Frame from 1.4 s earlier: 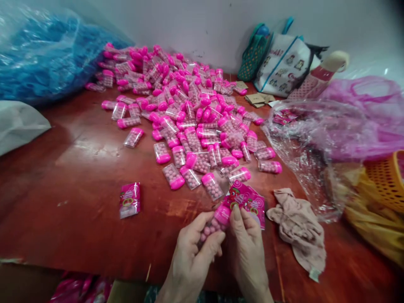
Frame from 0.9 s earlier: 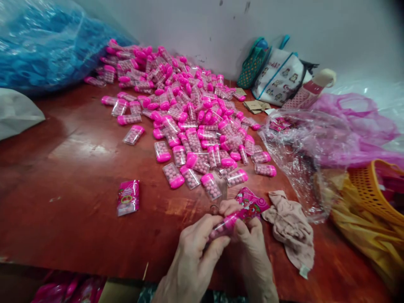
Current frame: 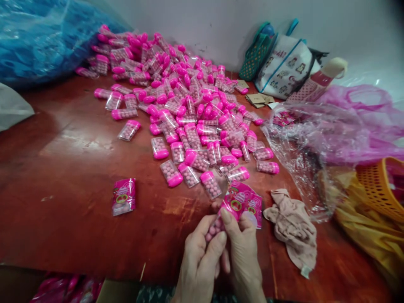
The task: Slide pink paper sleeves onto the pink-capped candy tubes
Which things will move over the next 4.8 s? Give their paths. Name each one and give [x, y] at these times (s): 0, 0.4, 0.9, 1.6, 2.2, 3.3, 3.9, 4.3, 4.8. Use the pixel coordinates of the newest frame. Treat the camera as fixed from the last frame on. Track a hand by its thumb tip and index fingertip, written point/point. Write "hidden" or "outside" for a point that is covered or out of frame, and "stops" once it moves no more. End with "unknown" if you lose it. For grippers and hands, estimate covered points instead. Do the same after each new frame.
pink-capped clear candy tube: [217, 225] [216, 215] [212, 209] [214, 208] [210, 202] [216, 205] [215, 207] [214, 207] [206, 204]
pink printed sleeve: [235, 201] [234, 190] [226, 185] [227, 184] [217, 178] [225, 180] [225, 186] [225, 187] [217, 182]
left hand: [227, 229]/[231, 224] [218, 215]/[223, 227] [213, 210]/[215, 222] [217, 211]/[219, 221] [208, 201]/[211, 210] [212, 203]/[214, 219] [210, 206]/[212, 222] [210, 206]/[212, 222] [207, 203]/[208, 210]
right hand: [221, 210]/[216, 213] [233, 212]/[226, 224] [236, 209]/[228, 202] [235, 198]/[231, 205] [231, 203]/[228, 199] [234, 206]/[226, 205] [232, 210]/[225, 209] [232, 210]/[224, 207] [230, 205]/[223, 199]

